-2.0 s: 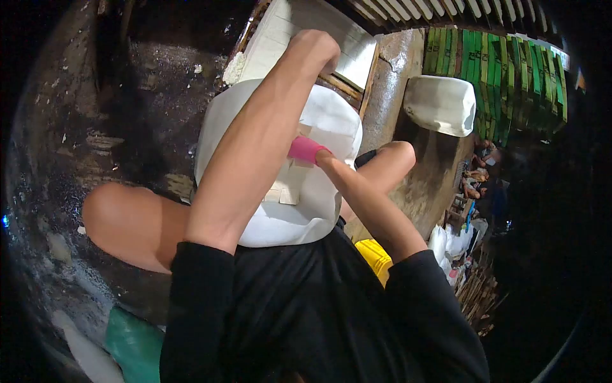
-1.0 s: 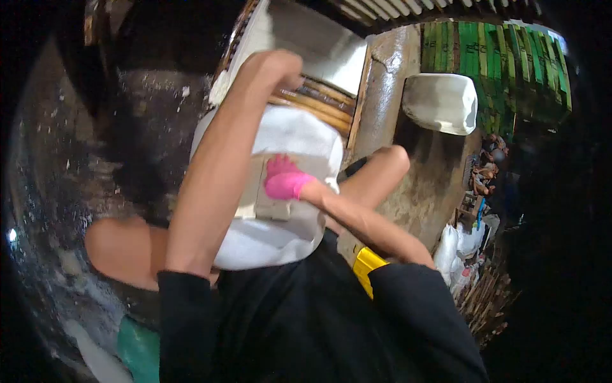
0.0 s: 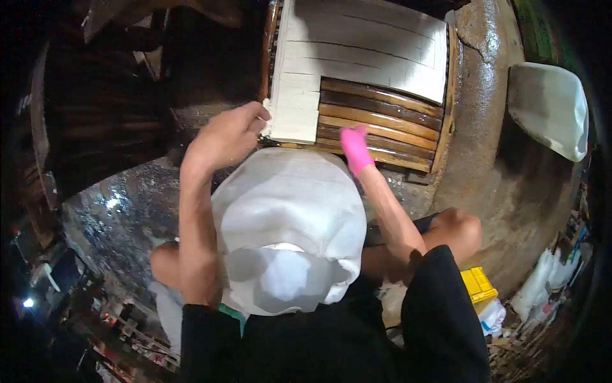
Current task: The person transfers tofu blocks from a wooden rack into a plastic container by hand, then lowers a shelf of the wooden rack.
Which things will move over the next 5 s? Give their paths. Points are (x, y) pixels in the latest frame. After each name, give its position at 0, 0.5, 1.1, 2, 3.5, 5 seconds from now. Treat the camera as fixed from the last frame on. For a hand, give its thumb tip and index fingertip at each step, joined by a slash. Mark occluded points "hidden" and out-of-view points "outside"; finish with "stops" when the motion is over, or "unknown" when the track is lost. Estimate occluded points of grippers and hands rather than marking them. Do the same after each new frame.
stack of white tofu blocks: (295, 123) (291, 123) (299, 124) (408, 149) (309, 326) (319, 195)
left hand: (263, 128)/(264, 123) (275, 146)/(265, 110) (291, 150)/(277, 105) (379, 110)/(377, 102) (256, 344)/(236, 340) (273, 231)/(264, 199)
right hand: (345, 134)/(350, 124) (305, 121)/(303, 122) (321, 101)/(294, 107) (439, 157)/(411, 123) (315, 318)/(299, 299) (326, 172)/(326, 159)

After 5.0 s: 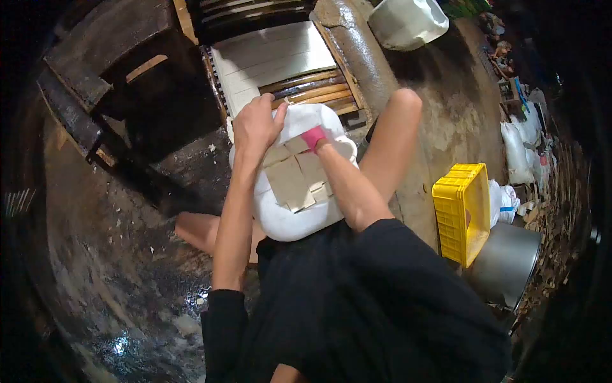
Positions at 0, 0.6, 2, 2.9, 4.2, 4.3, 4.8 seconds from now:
right hand: (293, 123)/(288, 121) (291, 122)/(286, 119) (293, 130)/(294, 128) (295, 144)/(294, 141) (300, 140)/(304, 140) (307, 134)/(311, 134) (313, 126)/(318, 127)

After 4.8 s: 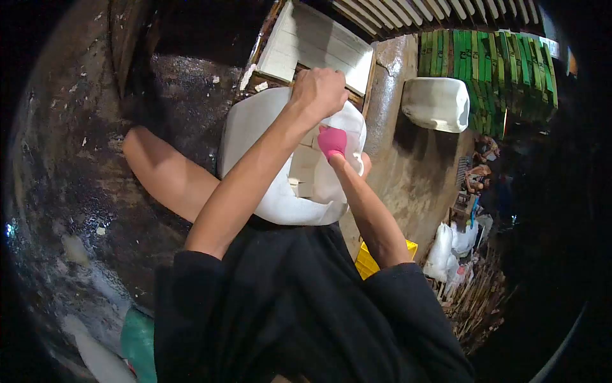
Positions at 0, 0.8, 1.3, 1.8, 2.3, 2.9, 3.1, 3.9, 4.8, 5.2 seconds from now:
stack of white tofu blocks: (355, 77) (355, 77) (355, 77) (351, 77) (353, 90) (355, 170) (310, 169) (277, 143) hidden hidden
left hand: (346, 95)/(332, 87) (356, 37)/(346, 34) (334, 67)/(318, 59) (331, 70)/(318, 62) (331, 70)/(317, 62) (336, 72)/(316, 62) (333, 75)/(314, 63) (334, 75)/(314, 63) (327, 64)/(303, 56) (342, 79)/(322, 71)
right hand: (322, 129)/(324, 132) (338, 164)/(323, 155) (369, 90)/(363, 92) (370, 73)/(360, 71) (345, 88)/(355, 80) (384, 148)/(360, 147) (339, 139)/(312, 146) (292, 111)/(280, 111) (370, 135)/(346, 128) (333, 76)/(342, 76)

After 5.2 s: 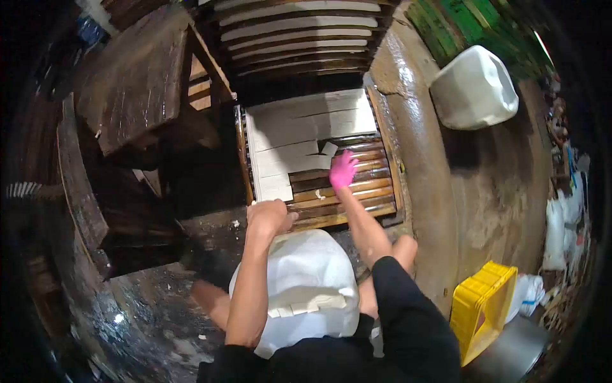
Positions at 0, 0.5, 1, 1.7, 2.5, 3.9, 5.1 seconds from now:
stack of white tofu blocks: (306, 157) (304, 156) (305, 161) (363, 284) (296, 295) (288, 299) (288, 303)
left hand: (297, 217)/(277, 216) (293, 212)/(276, 211) (293, 212)/(277, 213) (301, 211)/(284, 205) stops
right hand: (335, 160)/(346, 151) (318, 134)/(305, 138) (327, 151)/(311, 147) (395, 245)/(370, 250) (260, 283)/(263, 276) (288, 307)/(294, 302) (290, 307)/(300, 313)

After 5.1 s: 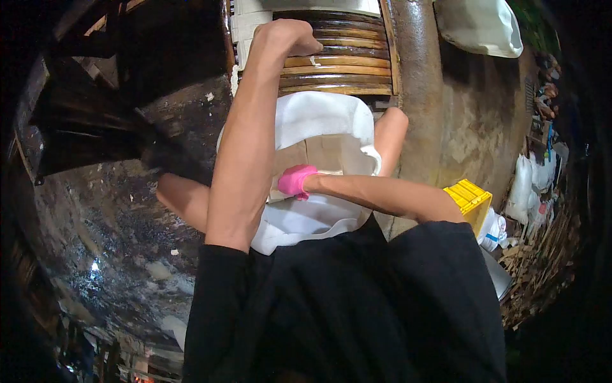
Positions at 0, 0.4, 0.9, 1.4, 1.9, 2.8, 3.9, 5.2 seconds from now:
stack of white tofu blocks: (357, 1) (357, 1) (357, 1) (357, 1) (357, 1) outside (406, 136) (297, 165)
left hand: (320, 47)/(293, 43) (320, 44)/(294, 45) (320, 48)/(294, 45) (323, 48)/(295, 46) (293, 45)/(271, 52) (291, 44)/(277, 41) (291, 49)/(283, 49) (293, 43)/(288, 44)
right hand: (280, 189)/(292, 196) (282, 197)/(295, 190) (289, 203)/(299, 201) (273, 185)/(279, 182) (312, 202)/(311, 202) outside (449, 100)/(385, 93) (287, 141)/(295, 143)

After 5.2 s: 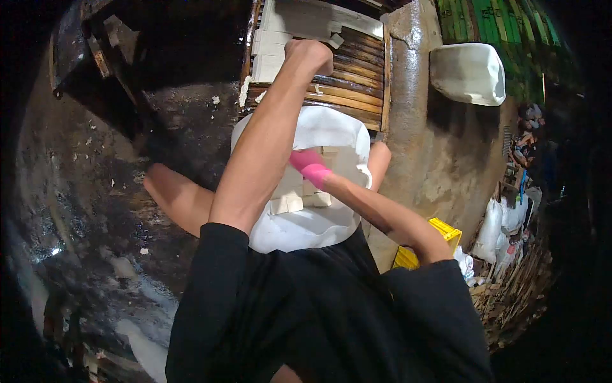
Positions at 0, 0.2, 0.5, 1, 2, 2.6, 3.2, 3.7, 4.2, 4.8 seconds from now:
stack of white tofu blocks: (308, 23) (308, 23) (308, 23) (308, 23) (321, 33) (414, 136) (362, 157) (322, 174) (324, 178) (318, 183)
left hand: (317, 66)/(310, 65) (320, 69)/(311, 68) (319, 72)/(307, 70) (312, 64)/(296, 62) (308, 62)/(296, 60) (308, 74)/(308, 71) (338, 69)/(334, 62) (323, 69)/(317, 64) (323, 70)/(321, 64) (321, 70)/(318, 71)
right hand: (287, 152)/(292, 158) (295, 167)/(300, 168) (374, 153)/(347, 160) (338, 31)/(347, 29) (335, 25)/(321, 23) (425, 108)/(403, 99) (300, 153)/(298, 140) (291, 155)/(296, 145) (306, 159)/(308, 149) (318, 156)/(320, 154)

